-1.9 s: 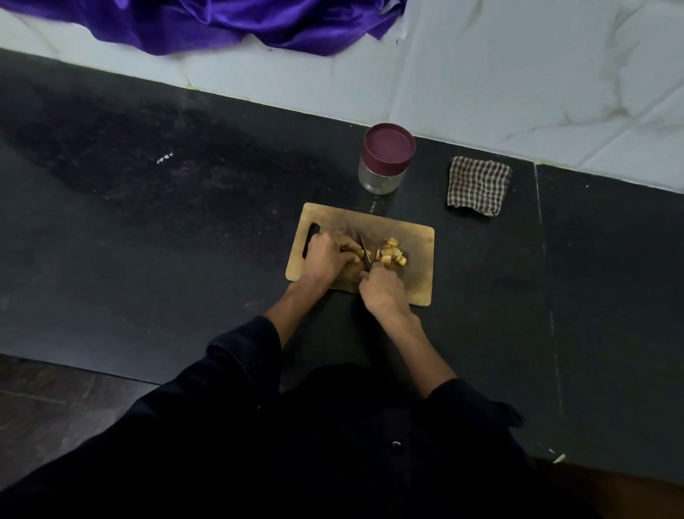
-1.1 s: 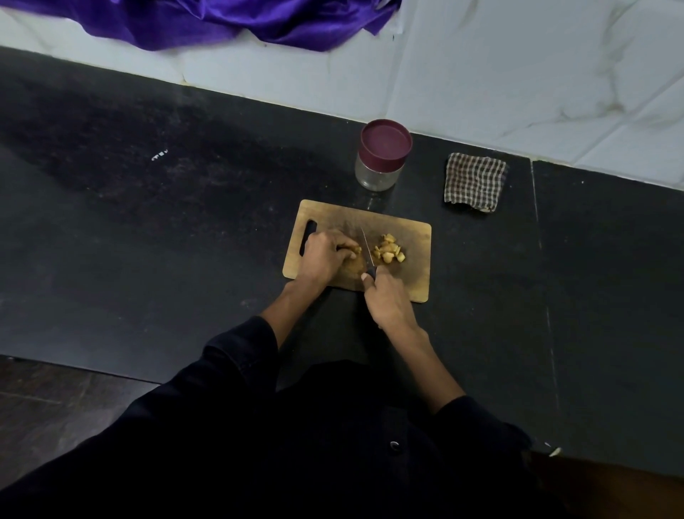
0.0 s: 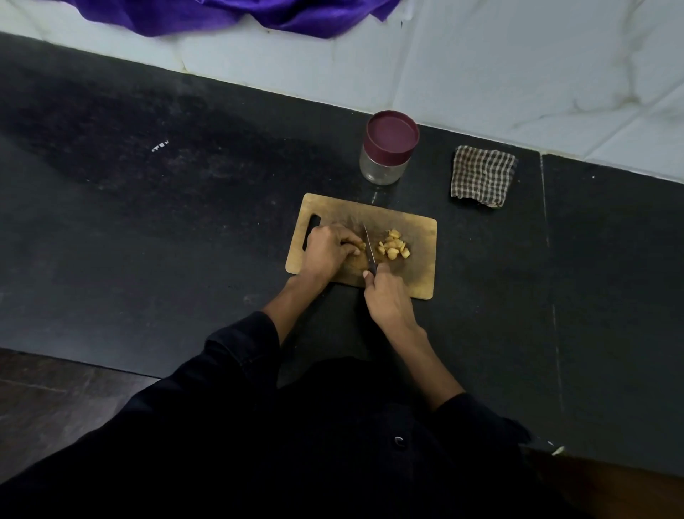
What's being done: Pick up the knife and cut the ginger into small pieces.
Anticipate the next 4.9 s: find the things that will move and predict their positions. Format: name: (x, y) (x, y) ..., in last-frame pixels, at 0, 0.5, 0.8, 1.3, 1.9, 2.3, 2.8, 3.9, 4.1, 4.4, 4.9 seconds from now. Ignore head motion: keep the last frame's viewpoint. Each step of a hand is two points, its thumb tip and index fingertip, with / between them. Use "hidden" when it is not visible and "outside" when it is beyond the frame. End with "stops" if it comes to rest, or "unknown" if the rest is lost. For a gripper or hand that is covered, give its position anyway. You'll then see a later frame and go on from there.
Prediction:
small knife with black handle: (375, 263) (374, 260) (371, 263) (380, 263) (373, 261) (370, 259) (366, 255) (373, 273) (373, 273) (373, 272) (384, 274)
left hand: (354, 250)/(359, 242) (354, 250)/(359, 243) (353, 250)/(359, 244) (355, 250)/(359, 245) (353, 248)/(357, 243) (353, 247)/(356, 242) (353, 247)/(357, 243) (354, 246)/(358, 242) (354, 246)/(358, 242) (353, 246)/(357, 242) (352, 249)/(355, 229)

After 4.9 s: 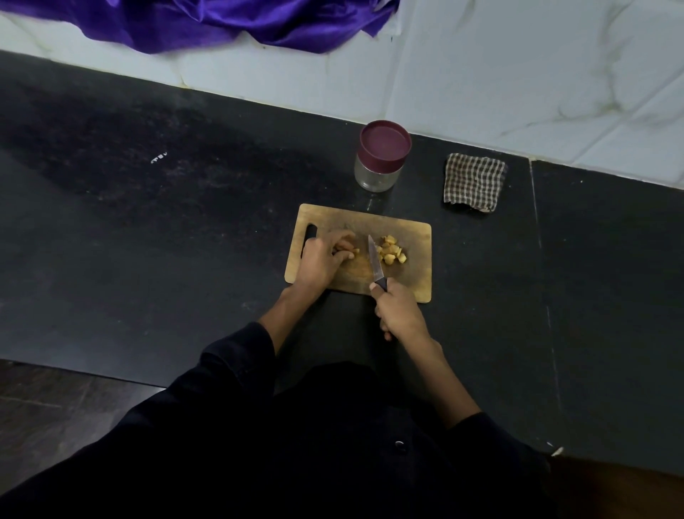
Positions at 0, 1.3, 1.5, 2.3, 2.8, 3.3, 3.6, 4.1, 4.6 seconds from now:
small knife with black handle: (381, 278) (371, 263) (371, 262) (370, 256) (367, 263) (380, 265) (372, 266) (369, 266) (363, 263)
right hand: (371, 283)/(371, 289) (362, 273)/(367, 277) (363, 274)/(368, 276) (364, 267)/(368, 276) (363, 274)/(367, 282) (371, 272)/(375, 279) (362, 274)/(368, 280) (360, 276)/(366, 280) (358, 276)/(364, 273)

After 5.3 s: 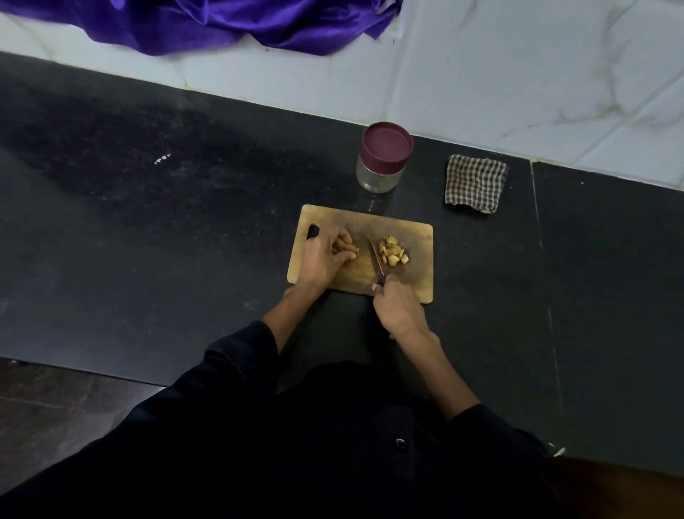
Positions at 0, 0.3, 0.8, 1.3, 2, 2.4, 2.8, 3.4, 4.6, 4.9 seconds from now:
small knife with black handle: (382, 275) (373, 273) (373, 276) (370, 279) (370, 276) stops

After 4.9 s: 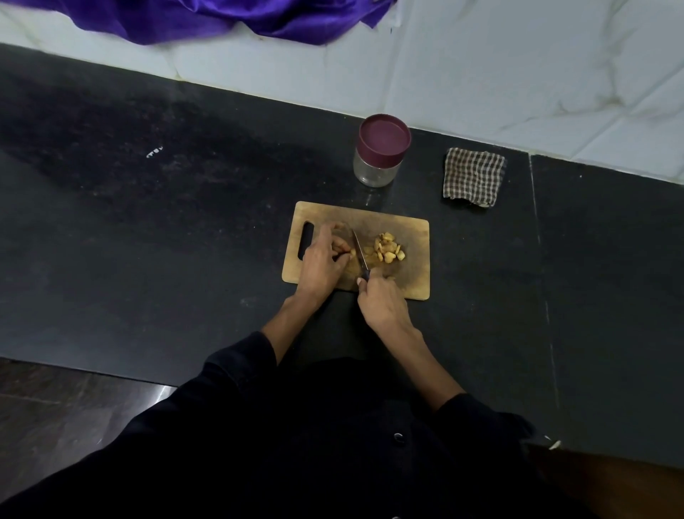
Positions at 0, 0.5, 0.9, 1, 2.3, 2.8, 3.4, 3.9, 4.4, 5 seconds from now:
small knife with black handle: (366, 269) (365, 268) (370, 274) (381, 271) (433, 275) (406, 268) (358, 257) (355, 255) (404, 264) (409, 265)
pile of ginger slices: (389, 248) (389, 248) (389, 248) (389, 248) (391, 249) (386, 249) (341, 241) stops
left hand: (348, 255)/(341, 225) (347, 255)/(340, 225) (340, 251)/(339, 232) (340, 251)/(340, 235) (377, 297)/(390, 285) (373, 295)/(384, 275) (318, 281)/(335, 258) (314, 283)/(335, 259) (323, 278)/(339, 264) (328, 248)/(320, 235)
right hand: (360, 278)/(366, 279) (357, 277)/(365, 277) (364, 282)/(370, 284) (373, 278)/(379, 281) (432, 284)/(433, 280) (403, 276)/(409, 263) (356, 263)/(362, 252) (350, 264)/(354, 258) (402, 271)/(401, 267) (406, 270)/(406, 264)

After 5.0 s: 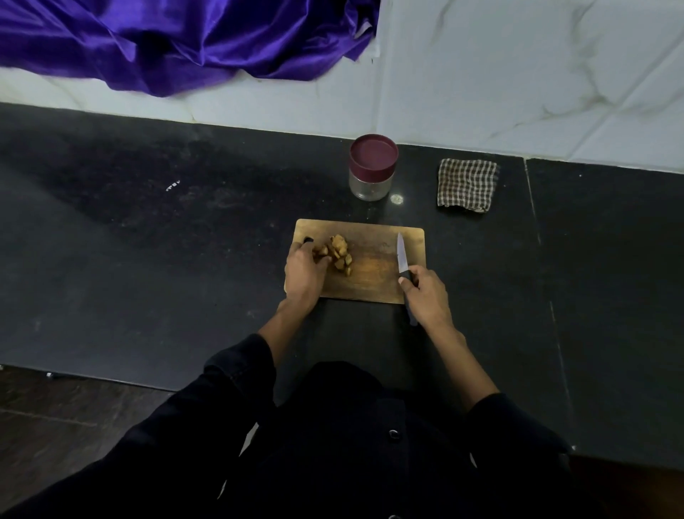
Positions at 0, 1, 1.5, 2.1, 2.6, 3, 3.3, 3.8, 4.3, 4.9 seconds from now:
small knife with black handle: (405, 272) (404, 272) (411, 271) (407, 281) (402, 280) (397, 281) (393, 281) (391, 279) (394, 301) (401, 300)
small piece of ginger: (324, 251) (378, 269) stops
left hand: (327, 260)/(318, 248) (377, 271)/(385, 261) (374, 277)/(370, 257) (384, 270)/(379, 255) (378, 271)/(380, 256) (374, 268)/(377, 260) stops
right hand: (402, 276)/(402, 271) (402, 278)/(405, 269) (408, 276)/(407, 272) (409, 286)/(406, 282) (402, 286)/(400, 281) (392, 288)/(394, 288) (391, 287)/(395, 287) (386, 295)/(392, 293) (391, 310)/(397, 312) (397, 308)/(397, 310)

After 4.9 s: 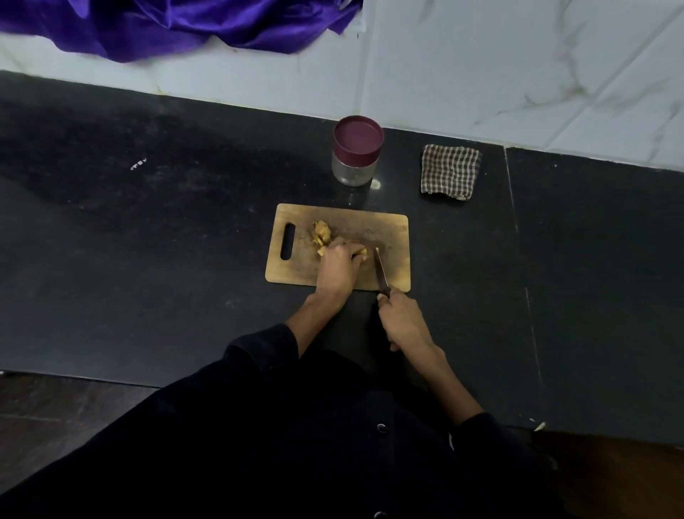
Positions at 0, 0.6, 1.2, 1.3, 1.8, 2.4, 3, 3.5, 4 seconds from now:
right hand: (381, 295)/(381, 298) (377, 290)/(376, 300) (375, 292)/(377, 292) (377, 295)/(380, 295) (382, 293)/(385, 301) (381, 301)/(383, 317) (371, 287)/(376, 296) (373, 295)/(378, 299) (372, 296)/(371, 310)

